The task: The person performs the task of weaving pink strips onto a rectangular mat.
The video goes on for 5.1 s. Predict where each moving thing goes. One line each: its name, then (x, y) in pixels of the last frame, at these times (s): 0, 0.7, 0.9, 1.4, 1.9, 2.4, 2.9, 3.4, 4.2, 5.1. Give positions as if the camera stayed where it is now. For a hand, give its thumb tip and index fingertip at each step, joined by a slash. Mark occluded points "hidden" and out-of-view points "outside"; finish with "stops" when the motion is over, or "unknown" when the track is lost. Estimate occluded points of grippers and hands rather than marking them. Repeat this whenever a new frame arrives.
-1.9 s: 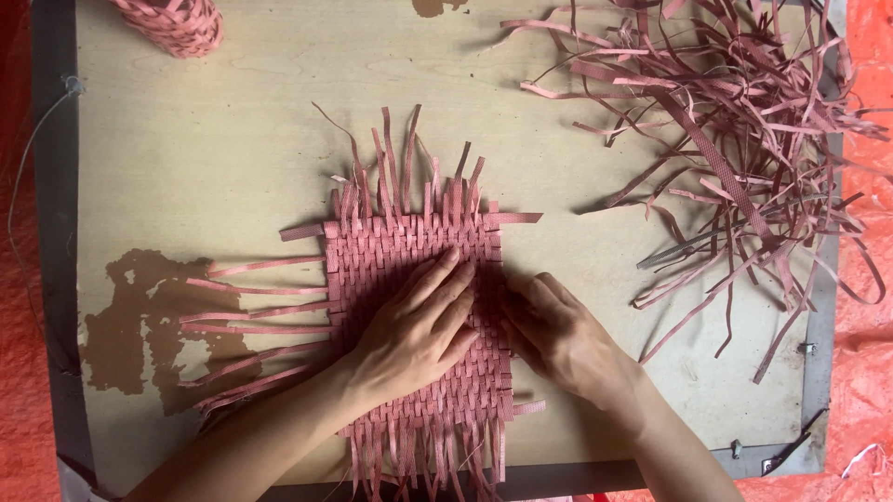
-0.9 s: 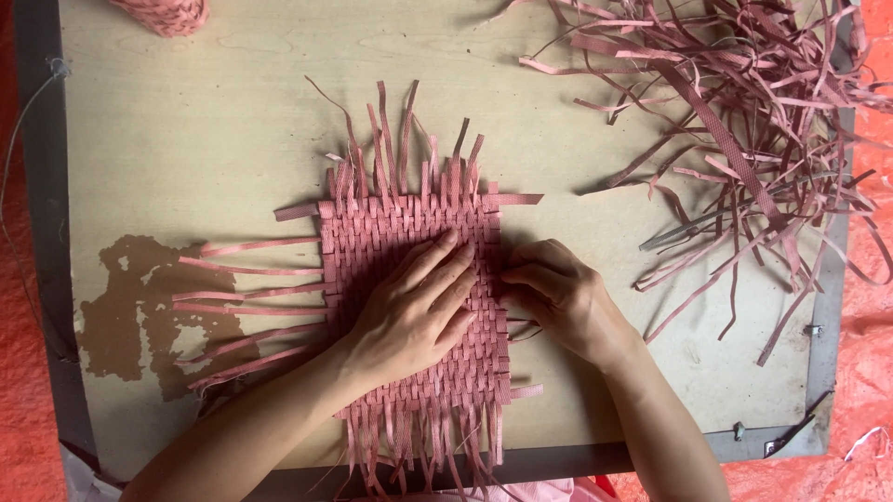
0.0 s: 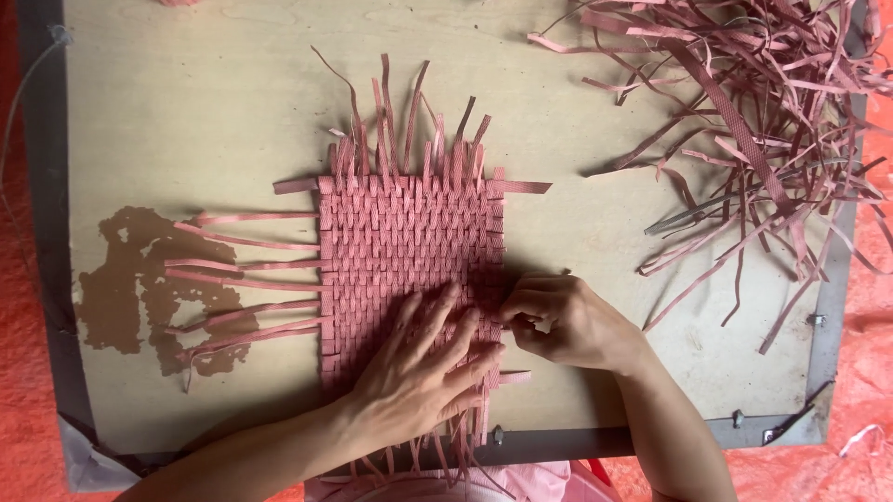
left hand: (490, 403)/(502, 341) (493, 399)/(495, 339) (494, 397)/(495, 337) (487, 393)/(500, 338) (487, 395)/(499, 342) (487, 391)/(499, 342) (486, 388)/(504, 341) (487, 395)/(502, 342) (495, 387)/(505, 335) (500, 387)/(493, 329)
right hand: (515, 321)/(501, 327) (536, 313)/(497, 312) (522, 310)/(514, 316) (527, 311)/(510, 319) (540, 317)/(511, 321) (503, 325)/(513, 324) (519, 316)/(534, 327) (506, 309)/(521, 318) (514, 317)/(520, 312) (506, 316)/(513, 313)

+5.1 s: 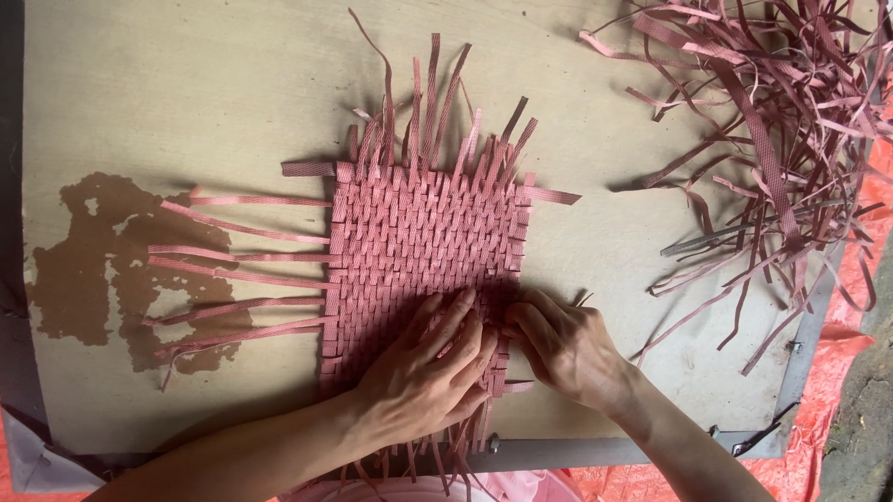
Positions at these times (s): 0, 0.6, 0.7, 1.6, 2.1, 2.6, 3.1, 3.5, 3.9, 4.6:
thin pink weaving strip: (537, 318) (552, 309) (553, 308) (554, 311) (556, 309) (557, 308) (560, 304) (541, 308) (537, 311) (556, 307)
left hand: (492, 393)/(491, 333) (490, 390)/(492, 334) (491, 394)/(492, 334) (486, 380)/(484, 339) (487, 374)/(482, 325) (484, 370)/(483, 330) (487, 372)/(483, 323) (485, 372)/(482, 328) (483, 372)/(481, 331) (468, 368)/(491, 319)
right hand: (506, 322)/(513, 320) (499, 341)/(505, 329) (499, 338)/(510, 334) (506, 328)/(493, 327) (506, 333)/(495, 324) (506, 332)/(490, 324) (510, 331)/(507, 312) (510, 328)/(512, 322) (508, 320)/(512, 322) (514, 318)/(521, 321)

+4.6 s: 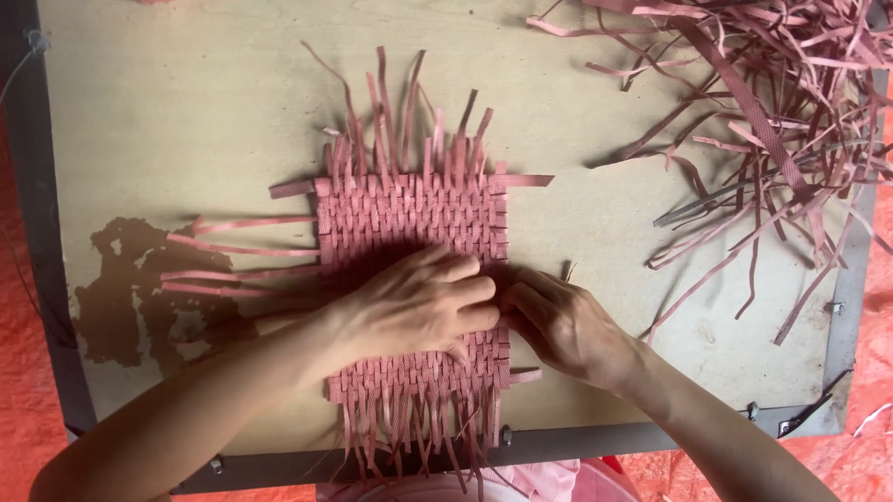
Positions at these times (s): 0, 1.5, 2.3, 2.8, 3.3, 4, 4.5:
thin pink weaving strip: (533, 293) (536, 289) (526, 298) (522, 301) (541, 289) (524, 329) (554, 338)
left hand: (462, 363)/(480, 313) (464, 366)/(485, 298) (465, 367)/(489, 277) (466, 366)/(488, 275) (456, 370)/(474, 340) (473, 374)/(482, 327) (473, 372)/(484, 327)
right hand: (493, 308)/(500, 310) (493, 308)/(501, 306) (523, 285)/(519, 288) (514, 291)/(510, 295) (520, 313)/(527, 303) (532, 348)/(520, 341) (535, 343)/(518, 341)

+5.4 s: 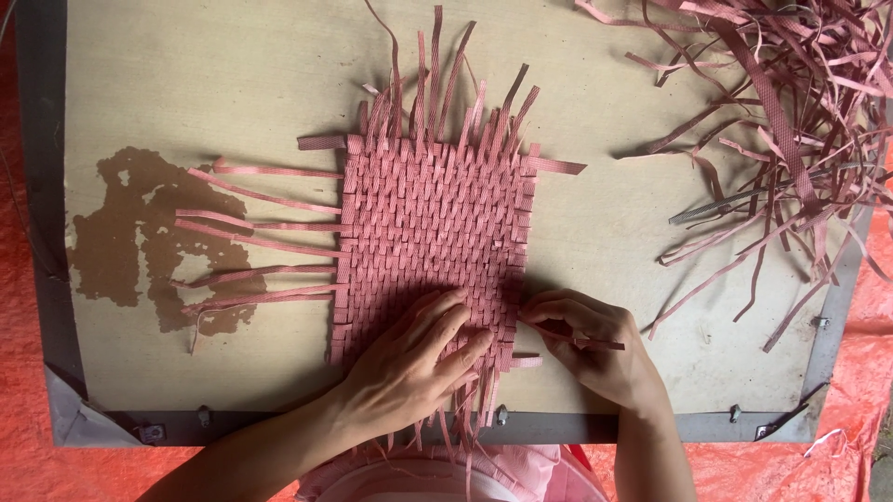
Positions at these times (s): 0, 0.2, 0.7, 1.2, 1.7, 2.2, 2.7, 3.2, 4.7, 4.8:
thin pink weaving strip: (569, 339) (571, 340) (575, 341) (574, 344) (571, 346) (567, 349) (564, 345) (565, 346) (544, 310) (544, 310)
left hand: (470, 370)/(483, 330) (470, 367)/(486, 326) (472, 372)/(486, 326) (470, 370)/(486, 326) (470, 378)/(472, 338) (337, 331)/(332, 312) (339, 322)/(332, 301) (436, 383)/(433, 355) (510, 397)/(509, 329) (510, 399)/(508, 329)
right hand: (543, 329)/(526, 320) (539, 331)/(527, 324) (535, 327)/(529, 324) (526, 335)/(527, 331) (520, 338)/(528, 332) (511, 340)/(520, 330) (512, 337)/(525, 334) (515, 334)/(522, 327) (529, 315)/(532, 315) (532, 314)/(531, 318)

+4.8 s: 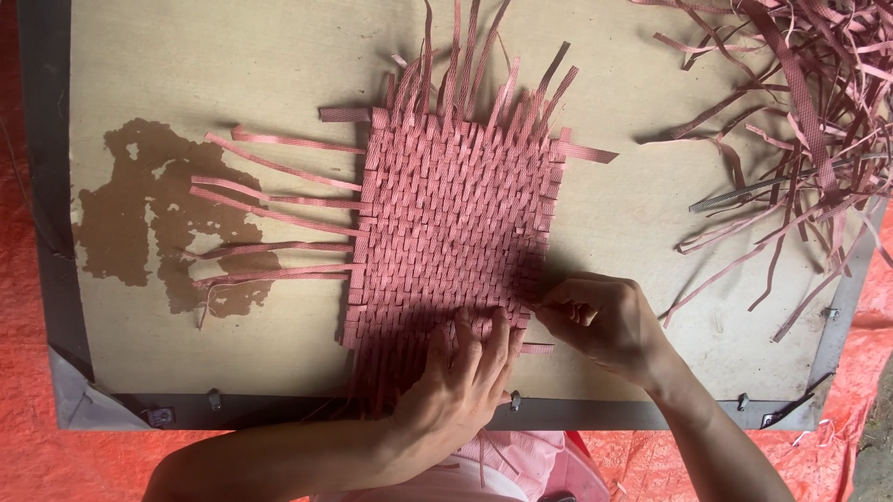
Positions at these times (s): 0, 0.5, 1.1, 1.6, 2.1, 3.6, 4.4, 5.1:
thin pink weaving strip: (555, 307) (558, 306) (549, 304) (544, 302) (532, 306) (531, 302) (524, 302) (518, 299)
left hand: (518, 395)/(519, 326) (524, 388)/(527, 330) (527, 393)/(531, 332) (522, 381)/(528, 329) (519, 385)/(525, 332) (518, 376)/(523, 330) (515, 378)/(519, 330) (521, 394)/(514, 335)
right hand: (543, 311)/(541, 314) (552, 311)/(552, 326) (544, 307)/(589, 324) (547, 310)/(580, 324) (538, 302)/(554, 325) (539, 294)/(532, 301) (530, 295)/(524, 297) (528, 290)/(519, 296)

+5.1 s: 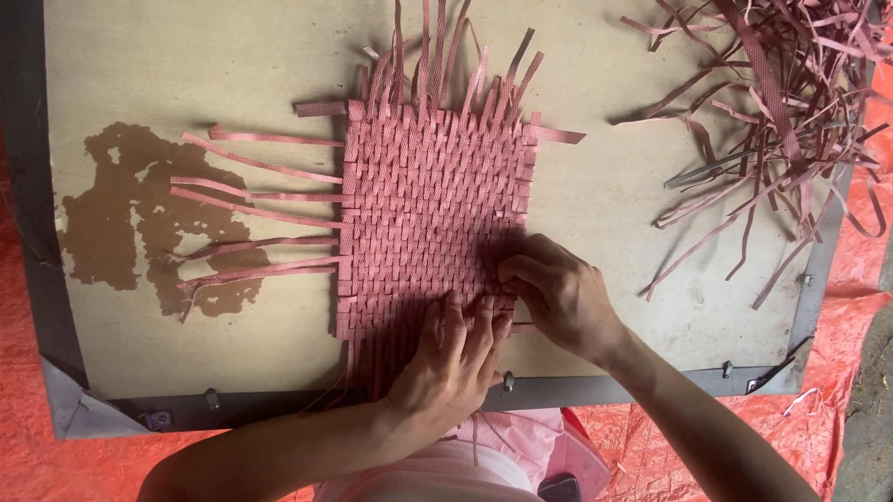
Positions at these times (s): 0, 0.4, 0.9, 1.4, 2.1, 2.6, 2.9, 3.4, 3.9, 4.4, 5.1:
left hand: (514, 374)/(505, 317) (490, 331)/(480, 292) (489, 321)/(476, 290) (492, 323)/(477, 290) (491, 322)/(482, 286) (493, 322)/(480, 286) (490, 323)/(478, 288) (492, 322)/(480, 289) (487, 321)/(478, 290) (486, 322)/(478, 281) (490, 317)/(482, 282)
right hand: (515, 273)/(507, 279) (506, 282)/(506, 274) (504, 285)/(499, 283) (500, 286)/(493, 285) (522, 299)/(519, 290) (515, 289)/(518, 288) (511, 285)/(514, 288) (506, 286)/(512, 289) (503, 286)/(508, 288) (502, 285)/(514, 288) (515, 287)/(521, 292)

